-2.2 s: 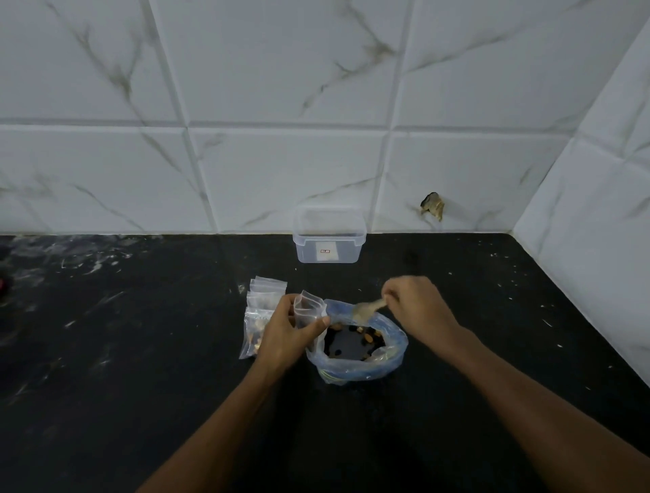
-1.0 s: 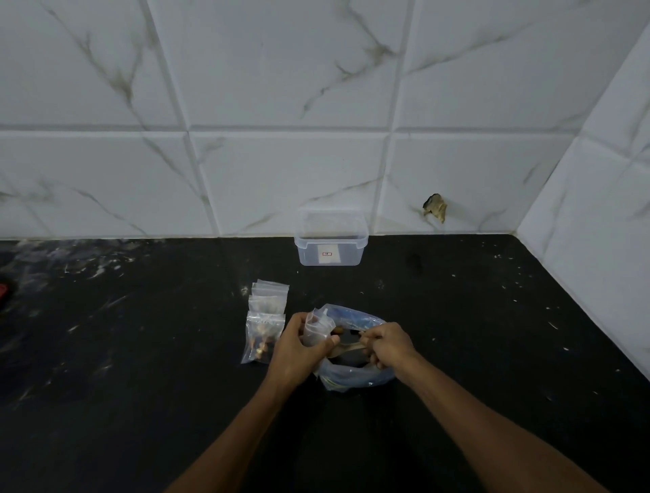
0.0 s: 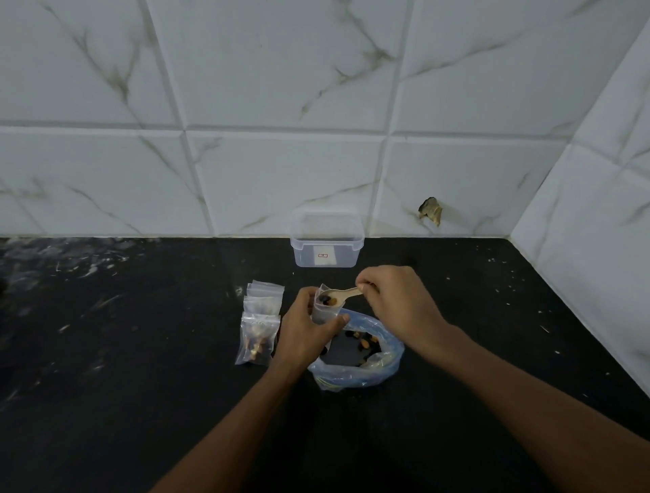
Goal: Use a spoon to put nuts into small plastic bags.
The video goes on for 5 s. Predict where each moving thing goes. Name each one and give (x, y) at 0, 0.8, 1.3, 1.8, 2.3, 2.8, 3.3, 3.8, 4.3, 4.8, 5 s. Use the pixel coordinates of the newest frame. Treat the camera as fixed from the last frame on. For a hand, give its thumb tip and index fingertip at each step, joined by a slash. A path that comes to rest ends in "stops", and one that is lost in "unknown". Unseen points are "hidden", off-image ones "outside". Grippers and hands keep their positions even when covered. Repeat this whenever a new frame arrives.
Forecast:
wooden spoon: (352, 292) (370, 335) (350, 348) (365, 314) (343, 298) (371, 305) (366, 349) stops
small clear zip bag: (326, 309) (309, 317) (310, 316) (303, 315) (318, 310) (302, 313) (311, 313) (323, 310) (331, 319) (322, 327) (319, 327)
left hand: (346, 315)/(327, 292) (330, 322)/(312, 304) (332, 322)/(315, 304) (327, 321)/(310, 302) (341, 315)/(323, 298) (325, 313)/(307, 297) (335, 316)/(315, 295) (337, 318)/(323, 291) (321, 294)/(325, 297) (317, 303)/(320, 303) (313, 303)/(317, 303)
right hand: (361, 282)/(356, 290) (369, 332)/(367, 333) (355, 341)/(348, 343) (385, 310)/(377, 314) (352, 306)/(350, 310) (385, 299)/(378, 306) (366, 339)/(368, 336) (342, 303)/(335, 305) (340, 298)/(337, 301) (336, 311)/(332, 309) (334, 311)/(332, 313)

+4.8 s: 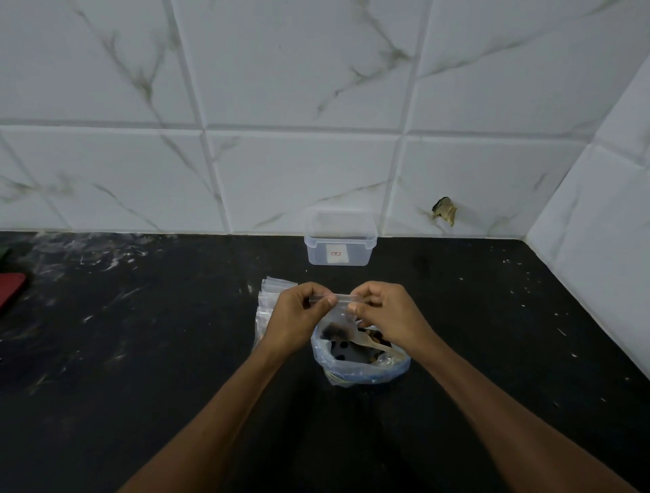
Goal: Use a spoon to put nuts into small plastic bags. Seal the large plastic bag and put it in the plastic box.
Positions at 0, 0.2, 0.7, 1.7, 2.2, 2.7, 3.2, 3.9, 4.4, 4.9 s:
wooden spoon: (378, 346) (378, 346) (378, 346) (378, 346) (378, 346) (378, 346) (378, 346) (370, 358) (359, 416) (362, 423)
small clear zip bag: (338, 320) (336, 320) (339, 315) (257, 344) stops
left hand: (331, 298)/(335, 299) (328, 299)/(332, 298) (325, 295)/(329, 296) (248, 324)/(254, 326) (248, 335)/(254, 332) (242, 323)/(244, 313) (315, 315)/(323, 313) (308, 324)/(316, 324) (308, 329)/(316, 327) (307, 329)/(312, 322)
right hand: (350, 306)/(347, 304) (349, 307)/(347, 308) (353, 300)/(349, 300) (286, 331)/(282, 332) (286, 338)/(281, 337) (309, 324)/(302, 314) (380, 336)/(380, 333) (385, 365)/(378, 359) (371, 417)/(364, 407) (374, 408)/(368, 390)

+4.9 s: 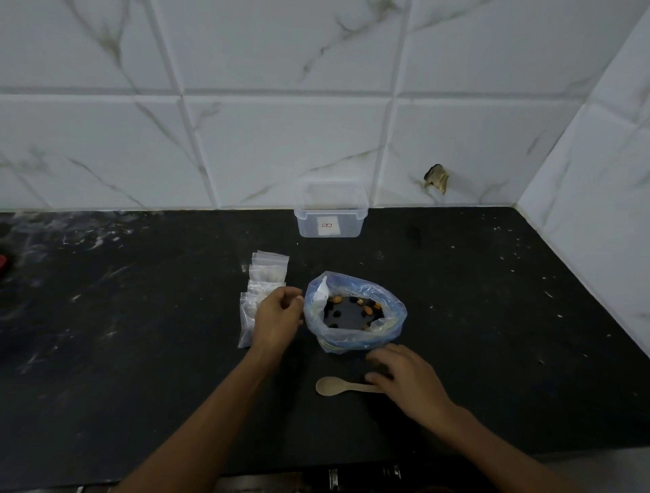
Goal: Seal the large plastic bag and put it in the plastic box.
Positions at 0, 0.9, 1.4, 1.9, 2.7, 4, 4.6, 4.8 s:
large blue-zip bag of nuts: (354, 313) (356, 315) (357, 316) (356, 308) (366, 306) (356, 299) (360, 295) (363, 298)
left hand: (299, 298)/(303, 292) (320, 310)/(319, 308) (318, 302)/(315, 305) (300, 295)/(302, 291) (322, 295)/(329, 299) (315, 293)/(317, 281) (313, 281)/(316, 282) (308, 284)/(302, 285)
right hand: (366, 371)/(361, 355) (388, 303)/(389, 305) (393, 306)/(388, 308) (411, 290)/(410, 291) (400, 295)/(400, 289) (400, 280)/(400, 281) (407, 284)/(409, 279) (419, 285)/(424, 279)

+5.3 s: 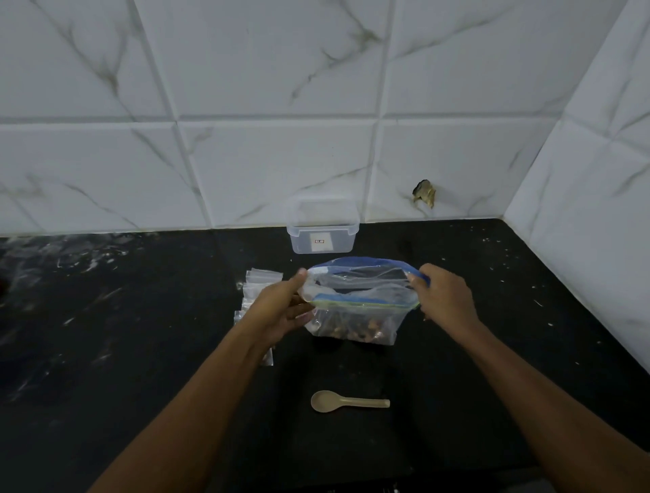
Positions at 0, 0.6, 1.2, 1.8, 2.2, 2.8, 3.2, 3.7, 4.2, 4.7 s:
left hand: (306, 274)/(311, 290) (310, 285)/(323, 282) (327, 297)/(332, 284) (320, 278)/(313, 282) (309, 267)/(307, 275) (307, 299)/(308, 294) (299, 261)/(298, 262) (293, 257)/(297, 259) (294, 271)/(292, 272) (301, 320)/(307, 322)
right hand: (410, 274)/(418, 288) (425, 268)/(425, 279) (425, 267)/(421, 275) (432, 278)/(429, 278) (435, 274)/(431, 273) (429, 275)/(429, 271) (418, 271)/(415, 272) (430, 264)/(426, 262) (313, 255)/(327, 255) (326, 231)/(333, 238)

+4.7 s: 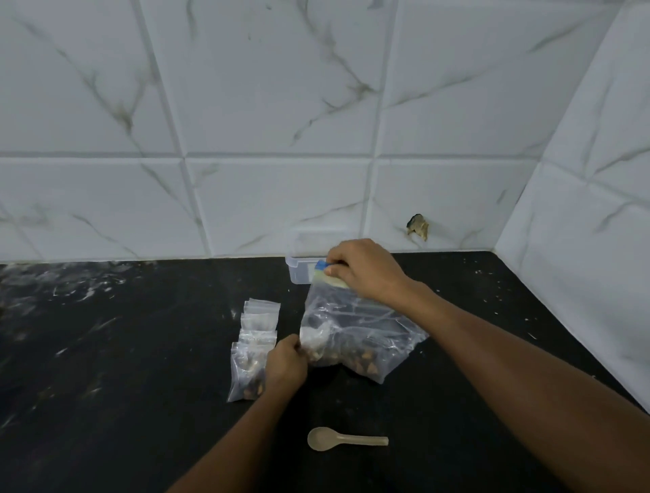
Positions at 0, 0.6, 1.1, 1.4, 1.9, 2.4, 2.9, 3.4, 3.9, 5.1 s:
left hand: (299, 352)/(304, 354) (318, 279)/(315, 257) (296, 260)/(302, 261) (330, 263)/(326, 240) (415, 277)/(413, 276) (414, 258)/(414, 260) (433, 275)/(425, 273) (385, 286)/(380, 266) (378, 279)/(374, 272) (371, 257)/(396, 254)
right hand: (326, 265)/(331, 271) (320, 255)/(321, 259) (405, 288)/(403, 282) (407, 286)/(405, 281) (406, 322)/(408, 303) (392, 361)/(392, 363) (389, 365)/(389, 363) (415, 322)/(418, 306) (401, 282)/(391, 273) (421, 258)/(426, 277)

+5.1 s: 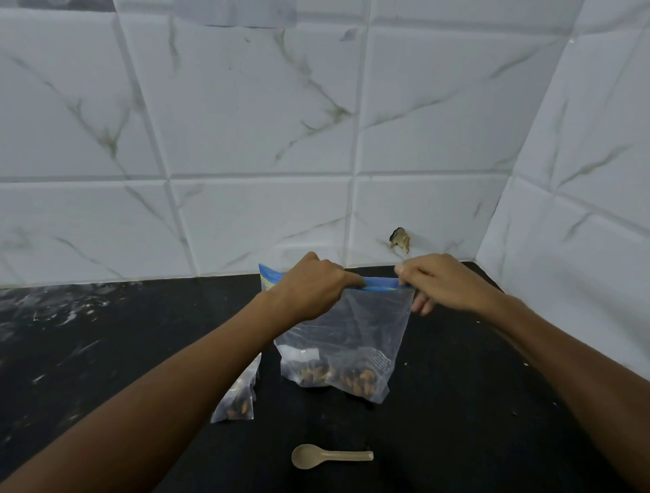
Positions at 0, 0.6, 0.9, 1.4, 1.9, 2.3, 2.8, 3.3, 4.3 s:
large blue-zip bag of nuts: (340, 335) (336, 337) (337, 334) (341, 334) (341, 338) (341, 334) (340, 334) (339, 332) (338, 350)
left hand: (348, 271)/(372, 268) (347, 276)/(382, 266) (351, 285)/(371, 257) (323, 289)/(315, 283) (335, 284)/(325, 286) (299, 284)/(289, 283) (293, 279)/(289, 277) (275, 281)/(277, 284) (282, 336)/(283, 313)
right hand: (395, 271)/(401, 289) (408, 289)/(407, 286) (382, 282)/(389, 283) (392, 289)/(386, 282) (336, 285)/(338, 286) (364, 288)/(367, 286) (394, 289)/(396, 289) (407, 288)/(404, 285) (386, 343)/(395, 304)

